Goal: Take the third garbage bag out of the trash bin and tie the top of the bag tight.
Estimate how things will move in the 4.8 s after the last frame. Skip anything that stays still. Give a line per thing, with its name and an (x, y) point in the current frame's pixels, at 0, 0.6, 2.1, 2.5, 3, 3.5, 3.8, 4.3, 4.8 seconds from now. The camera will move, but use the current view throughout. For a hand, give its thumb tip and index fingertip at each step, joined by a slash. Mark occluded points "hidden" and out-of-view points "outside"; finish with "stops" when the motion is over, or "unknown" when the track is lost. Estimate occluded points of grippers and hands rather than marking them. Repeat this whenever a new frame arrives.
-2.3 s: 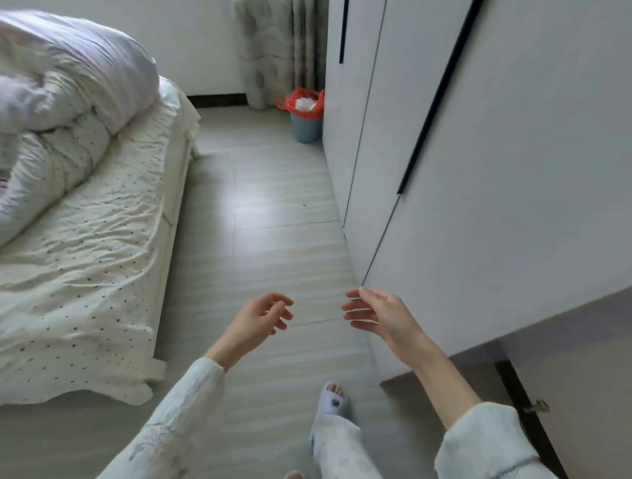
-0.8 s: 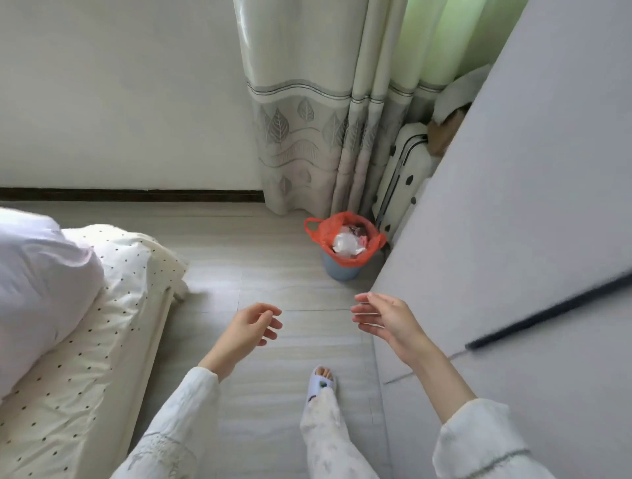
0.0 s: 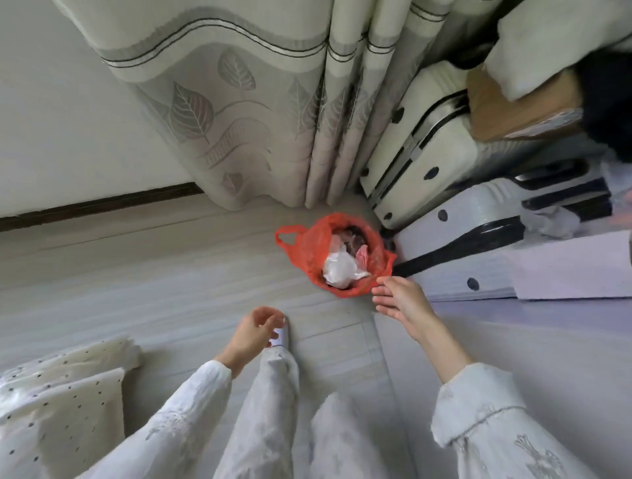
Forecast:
red plastic garbage bag: (342, 255) (340, 253) (347, 247) (347, 248) (345, 248) (353, 241) (360, 230) (391, 223) (343, 239)
left hand: (274, 317)/(284, 319) (303, 275)/(295, 278) (296, 238)/(287, 227) (297, 228)/(280, 217) (299, 215)/(294, 213) (341, 217)/(341, 221) (354, 196)/(353, 204) (388, 166)/(385, 186) (330, 189)/(315, 202)
right hand: (381, 278)/(373, 279) (376, 268)/(381, 273) (391, 241)/(389, 243) (397, 250)/(395, 250) (391, 240)/(384, 238) (398, 229)/(391, 230) (416, 211)/(404, 213) (452, 175)/(437, 179) (430, 213)/(413, 224)

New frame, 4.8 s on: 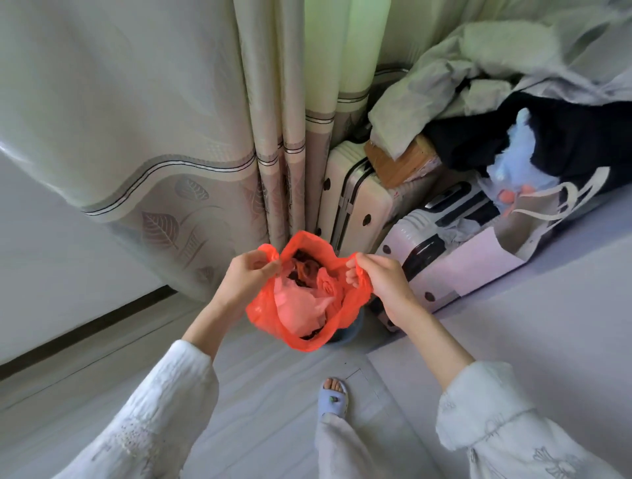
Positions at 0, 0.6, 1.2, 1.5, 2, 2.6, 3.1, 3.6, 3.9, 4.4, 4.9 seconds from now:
red plastic garbage bag: (307, 293) (265, 454) (318, 439) (320, 431) (319, 435) (315, 440) (316, 432) stops
left hand: (282, 261)/(276, 272) (235, 421)/(228, 436) (292, 416)/(294, 414) (305, 388)/(305, 380) (299, 385)/(298, 390) (303, 409)/(296, 386) (287, 379)/(292, 387) (303, 403)/(298, 391) (292, 395)/(296, 404) (294, 393)/(295, 408) (289, 395)/(294, 406)
right hand: (357, 256)/(347, 267) (325, 413)/(322, 426) (352, 413)/(353, 409) (348, 389)/(353, 375) (349, 399)/(365, 381) (373, 401)/(361, 402) (343, 408)/(346, 400) (364, 396)/(353, 400) (364, 398)/(345, 397) (357, 394)/(343, 399) (353, 400)/(341, 410)

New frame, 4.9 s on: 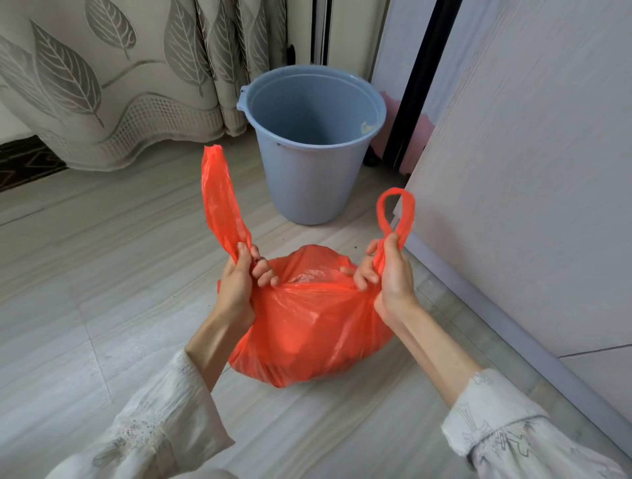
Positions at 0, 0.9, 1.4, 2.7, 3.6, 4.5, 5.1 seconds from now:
red plastic garbage bag: (308, 316) (318, 349) (319, 352) (315, 344) (319, 332) (322, 323) (330, 328)
left hand: (245, 238)/(258, 255) (294, 253)/(292, 280) (316, 273)/(298, 294) (313, 285)/(324, 271) (270, 240)/(268, 241) (227, 232)/(230, 253) (210, 252)/(227, 267)
right hand: (391, 231)/(368, 250) (349, 266)/(338, 266) (333, 240)/(341, 283) (345, 253)/(342, 244) (355, 244)/(349, 240) (431, 230)/(417, 243) (461, 274)/(448, 290)

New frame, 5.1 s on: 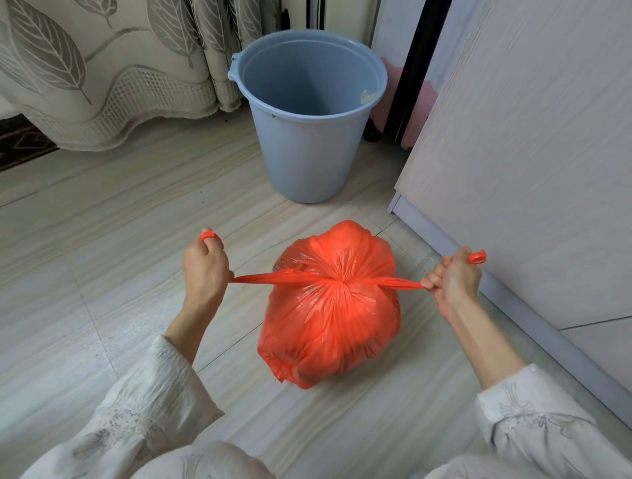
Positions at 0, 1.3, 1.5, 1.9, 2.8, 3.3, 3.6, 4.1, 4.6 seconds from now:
red plastic garbage bag: (331, 304) (329, 322) (323, 322) (320, 323) (321, 319) (323, 318) (321, 325) (320, 325) (327, 330)
left hand: (206, 230)/(224, 245) (258, 242)/(269, 258) (262, 235)/(270, 255) (299, 214)/(303, 222) (311, 258)/(322, 269) (295, 228)/(306, 265) (346, 303)/(343, 286) (335, 283)/(331, 285) (340, 284)/(336, 290)
right hand: (464, 248)/(450, 265) (401, 249)/(394, 265) (363, 246)/(360, 261) (322, 270)/(310, 275) (350, 243)/(345, 257) (348, 259)/(348, 269) (344, 273)/(345, 283) (331, 290)/(334, 282) (345, 276)/(342, 270)

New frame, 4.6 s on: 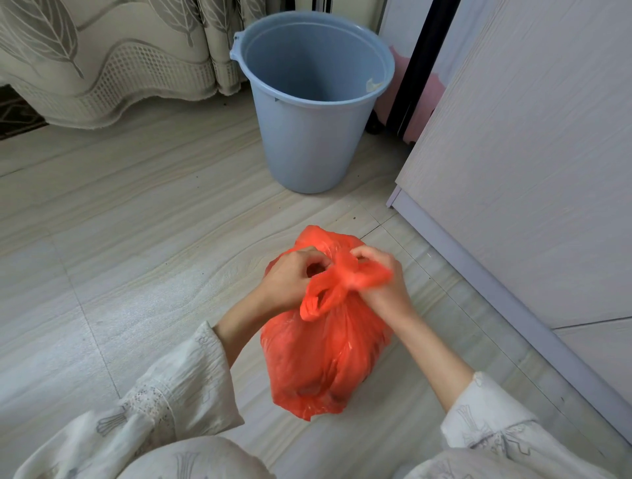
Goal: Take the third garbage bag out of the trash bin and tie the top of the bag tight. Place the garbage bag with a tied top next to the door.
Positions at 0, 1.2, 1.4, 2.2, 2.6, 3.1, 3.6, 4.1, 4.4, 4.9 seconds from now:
red plastic garbage bag: (324, 322) (323, 324) (328, 300) (333, 289) hidden hidden hidden hidden hidden hidden
left hand: (339, 275)/(334, 281) (331, 272)/(327, 279) (330, 275)/(325, 282) (315, 286)/(306, 297) unknown
right hand: (343, 268)/(342, 262) (352, 255)/(351, 259) (366, 246)/(373, 252) (385, 259)/(388, 260) unknown

